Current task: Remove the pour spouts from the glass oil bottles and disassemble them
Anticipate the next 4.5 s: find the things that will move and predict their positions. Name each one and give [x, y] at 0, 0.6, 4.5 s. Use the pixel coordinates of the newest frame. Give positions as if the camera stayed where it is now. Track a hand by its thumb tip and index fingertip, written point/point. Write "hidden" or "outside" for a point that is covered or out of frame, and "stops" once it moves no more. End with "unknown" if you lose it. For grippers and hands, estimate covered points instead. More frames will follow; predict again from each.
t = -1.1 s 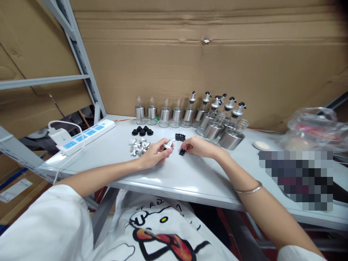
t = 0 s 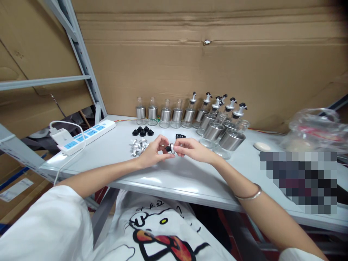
left hand: [175, 157]/[169, 145] [167, 154]/[166, 153] [169, 159]/[178, 158]
right hand: [172, 148]/[177, 154] [171, 158]/[175, 164] [220, 106]/[227, 93]

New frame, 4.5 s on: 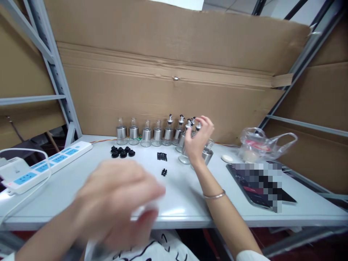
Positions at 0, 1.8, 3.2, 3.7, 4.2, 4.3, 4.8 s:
glass oil bottle with steel sleeve: hidden [186, 133] [152, 180] [152, 179] [152, 185] stops
silver pour spout body: hidden [212, 130] [155, 150] [156, 150] [155, 152] [155, 150] [156, 154]
black rubber stopper: hidden [202, 131] [154, 158] [154, 158] [154, 162] stops
black spout lever: hidden [224, 130] [157, 144] [158, 143] [156, 144] stops
small black spout cap: hidden [221, 129] [155, 142] stops
left hand: [148, 186]/[156, 185] [130, 138]/[132, 135] unknown
right hand: [191, 129]/[194, 119] [206, 133]/[207, 125] [159, 154]/[150, 154] [159, 154]/[150, 154] [157, 153]/[150, 156] [160, 154]/[151, 158] [161, 154]/[148, 151]

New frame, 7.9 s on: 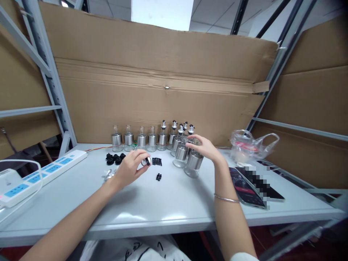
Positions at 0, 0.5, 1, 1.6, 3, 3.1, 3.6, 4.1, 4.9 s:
silver pour spout body: [147, 161] [149, 166] [146, 162] hidden [152, 171] [155, 168] [160, 157] [165, 160] [164, 159]
black rubber stopper: [144, 162] [152, 166] hidden hidden [156, 175] [156, 173] [161, 162] [166, 166] [164, 164]
black spout lever: hidden hidden [151, 162] [146, 166] [144, 158] [146, 159] [149, 164] stops
small black spout cap: hidden hidden hidden hidden [150, 166] [157, 161] [160, 158] [163, 155] [163, 153]
left hand: [147, 162]/[150, 158] [150, 166]/[153, 164] [150, 163]/[150, 159] [151, 167]/[143, 171] [146, 162]/[143, 167] [148, 163]/[144, 167] [151, 165]/[150, 165] [149, 165]/[151, 166] [142, 159]/[147, 159]
right hand: [186, 144]/[186, 139] [185, 146]/[186, 139] [158, 157]/[164, 156] [147, 166]/[146, 167] [152, 176]/[150, 175] [150, 171]/[152, 171] [149, 163]/[152, 162] [168, 162]/[164, 163] [165, 164]/[162, 165]

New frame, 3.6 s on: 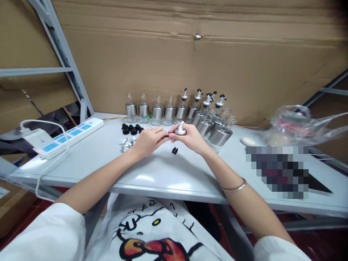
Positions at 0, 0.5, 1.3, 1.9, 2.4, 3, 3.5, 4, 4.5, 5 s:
silver pour spout body: [180, 130] [182, 134] [181, 133] [169, 143] [167, 135] [168, 141] [163, 133] [164, 135] stops
black rubber stopper: [180, 135] [182, 140] [180, 138] [172, 147] hidden hidden hidden hidden hidden [168, 139]
small black spout cap: [178, 131] [179, 129] [181, 127] [166, 135] [167, 132] [169, 134] [172, 136] [176, 149] [175, 152] [175, 152]
left hand: [168, 138]/[166, 138] [166, 137]/[168, 139] [159, 130]/[163, 131] [168, 137]/[166, 137] [170, 135]/[165, 135] [170, 141]/[165, 142] [164, 132]/[160, 133] [165, 134]/[161, 135] [166, 132]/[162, 136] [163, 129]/[158, 139]
right hand: [167, 135]/[170, 135] [185, 136]/[180, 137] [182, 138]/[178, 139] [165, 148]/[165, 146] [165, 138]/[164, 135] [170, 134]/[175, 143] [174, 137]/[174, 140] [178, 146]/[176, 149] [167, 143]/[168, 141] [162, 145]/[167, 142]

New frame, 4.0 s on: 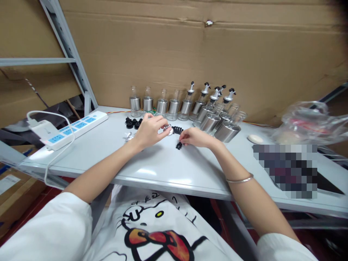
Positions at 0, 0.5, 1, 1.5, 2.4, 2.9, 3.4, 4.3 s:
silver pour spout body: [169, 130] [169, 134] [169, 132] [174, 127] [171, 126] [159, 113] [142, 107] [153, 127]
black rubber stopper: hidden hidden [173, 134] [180, 128] [176, 127] [181, 120] [159, 130] hidden
left hand: [171, 128]/[166, 129] [172, 126]/[166, 131] [169, 123]/[163, 134] [175, 133]/[173, 126] [168, 119]/[164, 128] [157, 99]/[145, 116] [139, 103]/[138, 110] [150, 123]/[153, 123]
right hand: [182, 141]/[180, 144] [172, 138]/[172, 135] [166, 140]/[172, 137] [180, 119]/[184, 135] [177, 126]/[176, 129] [183, 125]/[177, 118] [162, 131]/[156, 129] [158, 115]/[154, 115]

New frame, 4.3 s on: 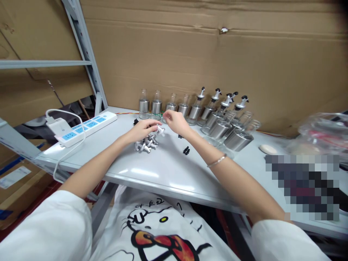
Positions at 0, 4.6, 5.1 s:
silver pour spout body: [161, 130] [158, 146] [158, 146]
right hand: [167, 118]/[162, 118] [236, 87]/[240, 88] [230, 92]/[238, 90]

